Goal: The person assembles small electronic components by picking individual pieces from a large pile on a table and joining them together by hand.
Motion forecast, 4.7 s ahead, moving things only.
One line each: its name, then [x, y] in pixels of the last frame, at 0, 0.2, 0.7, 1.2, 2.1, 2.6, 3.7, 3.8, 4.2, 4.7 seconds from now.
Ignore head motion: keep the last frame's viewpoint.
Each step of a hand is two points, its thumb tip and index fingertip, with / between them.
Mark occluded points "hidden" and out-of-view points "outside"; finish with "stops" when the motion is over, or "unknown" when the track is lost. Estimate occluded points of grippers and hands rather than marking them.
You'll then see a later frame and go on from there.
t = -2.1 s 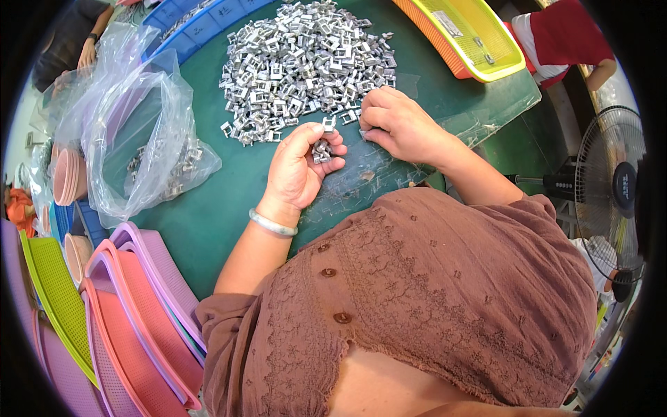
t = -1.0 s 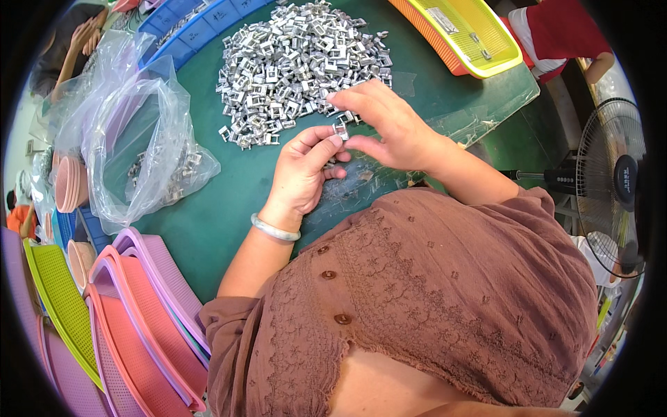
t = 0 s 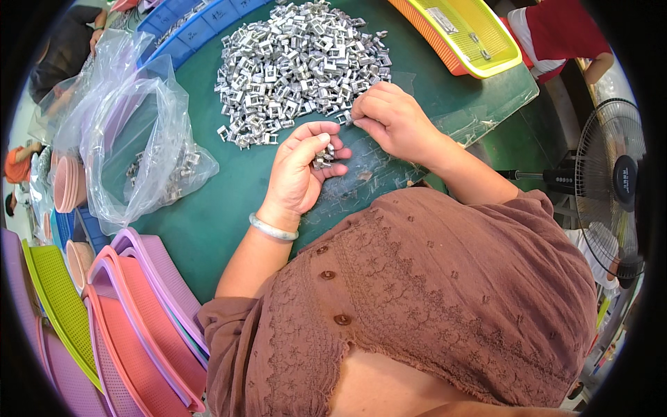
handful of small metal clips: [324, 156] [325, 161] [327, 161] [320, 154] [302, 147] [304, 148] [321, 159] [320, 157] [319, 154] [328, 168]
small square metal clip: [349, 118] [347, 123] [337, 128] [321, 139] hidden hidden hidden hidden hidden hidden
small square metal clip: hidden hidden hidden [343, 118] [343, 118] [327, 132] [325, 129] [322, 134] hidden hidden
small square metal clip: hidden hidden hidden hidden hidden hidden [377, 116] [377, 116] [373, 118] [349, 131]
left hand: [323, 136]/[334, 129] [327, 135]/[339, 135] [332, 136]/[337, 130] [315, 137]/[326, 125] [298, 123]/[306, 121] [301, 123]/[307, 122] [325, 134]/[333, 125] [323, 138]/[332, 123] [317, 136]/[328, 129] [335, 140]/[343, 126]
right hand: [363, 123]/[359, 114] [358, 127]/[346, 100] [355, 133]/[338, 102] [358, 123]/[359, 115] [345, 133]/[339, 125] [338, 132]/[333, 125] [380, 98]/[372, 93] [387, 105]/[380, 99] [382, 124]/[385, 115] [357, 135]/[363, 129]

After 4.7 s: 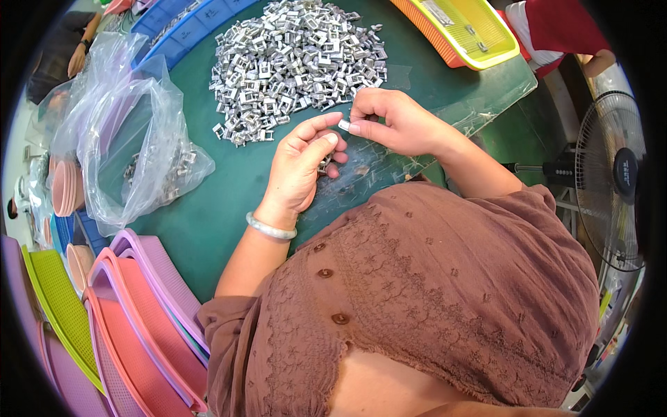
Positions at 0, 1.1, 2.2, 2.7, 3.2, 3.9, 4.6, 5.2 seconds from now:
handful of small metal clips: [324, 164] [311, 139] hidden hidden hidden hidden hidden hidden
small square metal clip: [345, 125] [325, 125] hidden hidden hidden hidden hidden hidden
small square metal clip: hidden hidden [328, 114] [323, 119] [317, 127] [322, 153] hidden hidden
small square metal clip: hidden hidden hidden hidden hidden [330, 117] [325, 118] [322, 131]
left hand: [331, 135]/[339, 120] [326, 130]/[315, 109] [308, 112]/[323, 123] [310, 117]/[320, 127] [313, 125]/[321, 116] [321, 121]/[340, 131] [323, 126]/[332, 124] [311, 138]/[323, 117]
right hand: [353, 130]/[359, 124] [367, 108]/[363, 104] [339, 124]/[318, 71] [336, 127]/[308, 82] [365, 100]/[362, 90] [337, 117]/[336, 115] [349, 110]/[345, 110] [356, 84]/[354, 72]

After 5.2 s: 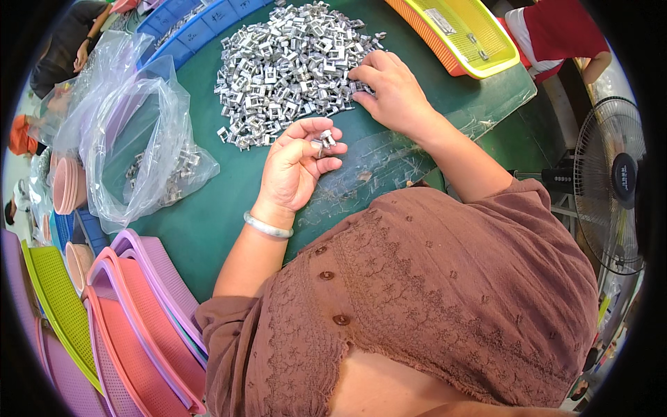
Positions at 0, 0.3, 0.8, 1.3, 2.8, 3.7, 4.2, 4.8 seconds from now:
small square metal clip: hidden [355, 96] [335, 127] [329, 128] hidden hidden hidden hidden
small square metal clip: hidden hidden hidden hidden [334, 123] [319, 135] hidden hidden
small square metal clip: hidden hidden hidden hidden hidden hidden [340, 101] [323, 122]
left hand: [315, 143]/[327, 123] [319, 145]/[330, 130] [325, 131]/[334, 131] [326, 136]/[333, 122] [321, 127]/[331, 131] [317, 138]/[323, 120] [311, 130]/[323, 125] [313, 127]/[324, 125]
right hand: [360, 91]/[358, 79] [358, 105]/[357, 91] [346, 135]/[345, 125] [364, 103]/[358, 90] [343, 121]/[317, 89] [359, 99]/[351, 89] [346, 107]/[339, 92] [334, 128]/[325, 115]

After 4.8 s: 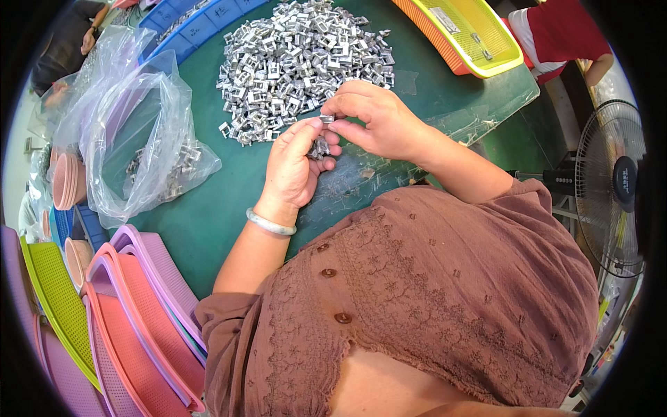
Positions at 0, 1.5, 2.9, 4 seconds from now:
right hand: [338, 125]/[330, 111] [341, 125]/[333, 111] [338, 117]/[330, 112] [340, 109]/[337, 104]

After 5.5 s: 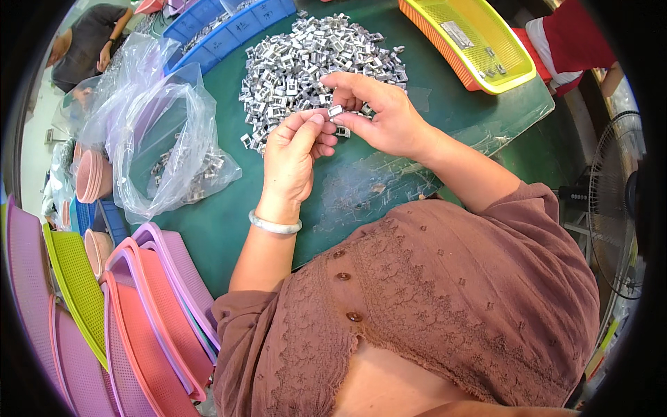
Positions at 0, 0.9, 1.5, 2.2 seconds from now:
small square metal clip: [336, 111] [335, 123] [325, 143] hidden
left hand: [317, 118]/[326, 113] [328, 129]/[333, 118] [325, 140]/[330, 121] [326, 130]/[335, 129]
right hand: [344, 118]/[326, 87] [364, 109]/[353, 73] [366, 82]/[362, 72] [351, 129]/[342, 114]

